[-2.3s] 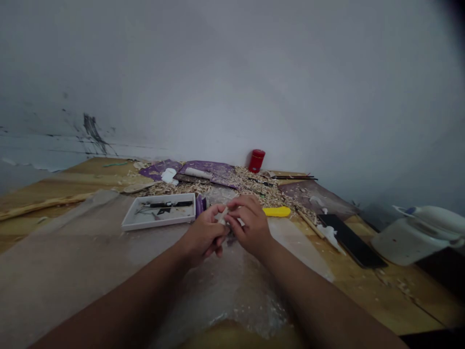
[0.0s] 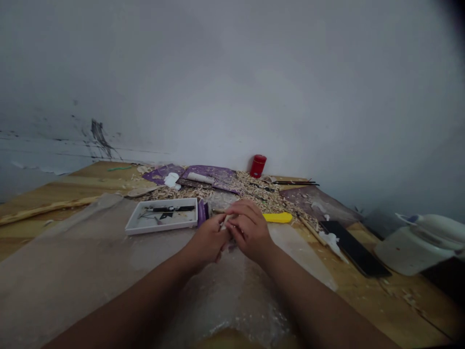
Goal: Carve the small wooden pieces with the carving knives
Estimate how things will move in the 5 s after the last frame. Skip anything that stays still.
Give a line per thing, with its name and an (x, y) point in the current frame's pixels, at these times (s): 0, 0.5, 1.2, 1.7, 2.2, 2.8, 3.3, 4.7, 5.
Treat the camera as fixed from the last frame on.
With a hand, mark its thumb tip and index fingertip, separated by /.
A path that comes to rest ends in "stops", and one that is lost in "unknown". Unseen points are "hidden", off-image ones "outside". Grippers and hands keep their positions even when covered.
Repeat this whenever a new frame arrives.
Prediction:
pale carved wooden piece: (225, 223) (232, 220) (229, 221) (229, 214) (228, 215) (236, 225) (238, 228) (226, 225) (230, 229)
thin metal carving blade: hidden hidden hidden (268, 194) (240, 208) (235, 216) (235, 217) hidden hidden
left hand: (236, 227)/(238, 224) (235, 221)/(243, 227) (237, 230)/(238, 221) (236, 227)/(236, 224) (233, 219)/(235, 225) (239, 224)/(235, 237) (241, 227)/(235, 239) (240, 238)/(242, 225) (240, 242)/(242, 224)
right hand: (236, 218)/(235, 220) (243, 208)/(242, 210) (235, 212)/(237, 218) (263, 196)/(262, 198) (245, 208)/(244, 209) (243, 212)/(246, 217) (243, 213)/(246, 218) (235, 224)/(230, 221) (237, 222)/(231, 219)

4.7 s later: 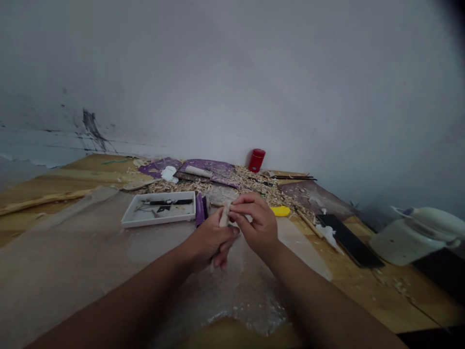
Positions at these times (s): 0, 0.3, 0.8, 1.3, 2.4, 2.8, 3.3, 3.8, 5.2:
pale carved wooden piece: (225, 218) (229, 222) (227, 228) (233, 217) (228, 209) (230, 209) (230, 211) (228, 214) (230, 207)
left hand: (239, 231)/(240, 218) (238, 235)/(241, 217) (234, 234)/(248, 219) (237, 220)/(243, 216) (232, 227)/(235, 217) (232, 227)/(237, 215) (234, 225)/(230, 205) (236, 222)/(235, 205) (234, 221)/(242, 216)
right hand: (233, 216)/(228, 214) (235, 214)/(230, 211) (244, 201)/(244, 206) (246, 197)/(244, 200) (236, 210)/(233, 210) (241, 205)/(238, 205) (241, 202)/(239, 202) (235, 209)/(233, 211) (243, 202)/(241, 204)

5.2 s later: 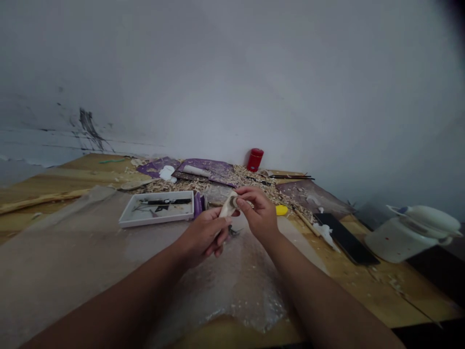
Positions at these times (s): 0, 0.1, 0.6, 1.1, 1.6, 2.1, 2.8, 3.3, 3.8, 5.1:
left hand: (232, 220)/(240, 215) (232, 219)/(239, 215) (235, 218)/(236, 220) (232, 224)/(234, 219) (231, 225)/(236, 215) (231, 227)/(235, 219) (232, 226)/(237, 218) (233, 223)/(237, 217) (232, 223)/(237, 217) (227, 228)/(232, 224)
right hand: (240, 201)/(238, 203) (241, 201)/(239, 202) (238, 205)/(235, 203) (231, 208)/(233, 213) stops

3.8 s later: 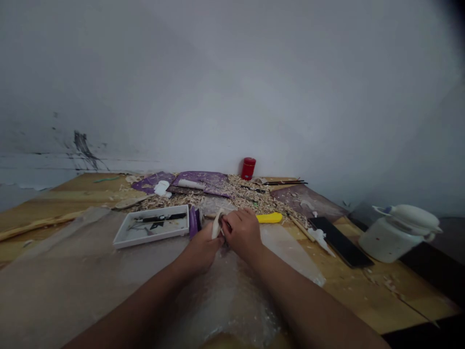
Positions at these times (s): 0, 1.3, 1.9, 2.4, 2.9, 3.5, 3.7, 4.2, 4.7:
left hand: (226, 234)/(231, 228) (222, 240)/(227, 236) (226, 241)/(233, 229) (221, 244)/(226, 239) (222, 241)/(228, 233) (218, 240)/(221, 231) (219, 240)/(223, 228) (218, 241)/(224, 234) (219, 242)/(223, 232)
right hand: (224, 219)/(226, 224) (225, 222)/(227, 225) (226, 221)/(227, 226) (224, 226)/(228, 226) (225, 222)/(227, 224) (225, 221)/(229, 226) (225, 222)/(228, 227) (224, 226)/(227, 234) (225, 223)/(229, 229)

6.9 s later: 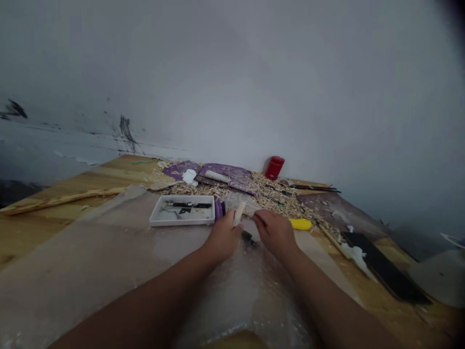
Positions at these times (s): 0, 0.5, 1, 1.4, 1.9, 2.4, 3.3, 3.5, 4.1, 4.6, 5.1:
pale carved wooden piece: (238, 214) (259, 234) (278, 328) (279, 324) (279, 318) (280, 315) (278, 316) (277, 317) (278, 315) (269, 302) (236, 211)
short flat black blade: hidden hidden hidden (184, 208) (185, 210) (188, 211) (190, 212) (191, 212) (194, 204) (202, 199) (253, 198)
left hand: (241, 225)/(243, 220) (263, 255)/(260, 256) outside/(260, 336) (255, 347)/(266, 337) (252, 342)/(269, 331) (253, 338)/(268, 328) (252, 339)/(267, 330) (250, 338)/(265, 333) (254, 342)/(268, 327) (260, 343)/(257, 327) (254, 222)/(246, 225)
right hand: (256, 217)/(254, 219) (248, 214)/(248, 217) (197, 210)/(196, 206) (198, 207)/(197, 206) (194, 205)/(187, 205) (194, 212)/(190, 207) (195, 214)/(194, 207) (197, 214)/(198, 208) (199, 206)/(201, 203) (206, 200)/(207, 201) (257, 202)/(257, 200)

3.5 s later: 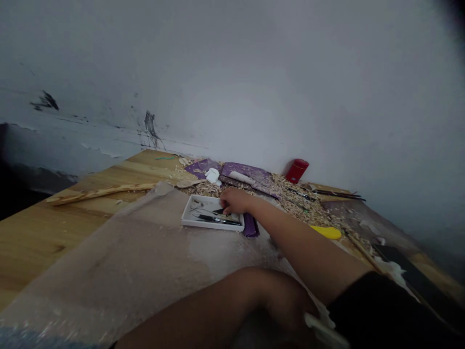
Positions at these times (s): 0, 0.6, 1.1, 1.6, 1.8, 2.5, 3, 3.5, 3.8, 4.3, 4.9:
pale carved wooden piece: (325, 331) (326, 328) (321, 316) (278, 218) (282, 222) (285, 223) (283, 219) (284, 219) (284, 220) (292, 224) (295, 228)
short flat black blade: (219, 211) (222, 204) (233, 200) (296, 206) (297, 220) (294, 222) (293, 225) (297, 225) (294, 227) (301, 235) (305, 238)
left hand: (298, 348)/(311, 345) outside/(313, 339) outside/(309, 340) (299, 231)/(289, 233) (299, 238)/(292, 232) (301, 235)/(295, 238) (299, 230)/(292, 233) (300, 230)/(292, 237) (298, 231)/(292, 241) (313, 244)/(301, 237) (318, 247)/(307, 241)
right hand: (225, 214)/(225, 208) (228, 206)/(229, 203) (238, 202)/(238, 203) (301, 210)/(300, 208) (305, 223)/(302, 222) (306, 228)/(298, 224) (304, 234)/(296, 223) (307, 231)/(307, 217) (304, 233)/(302, 232) (310, 236)/(317, 250) (315, 239)/(321, 250)

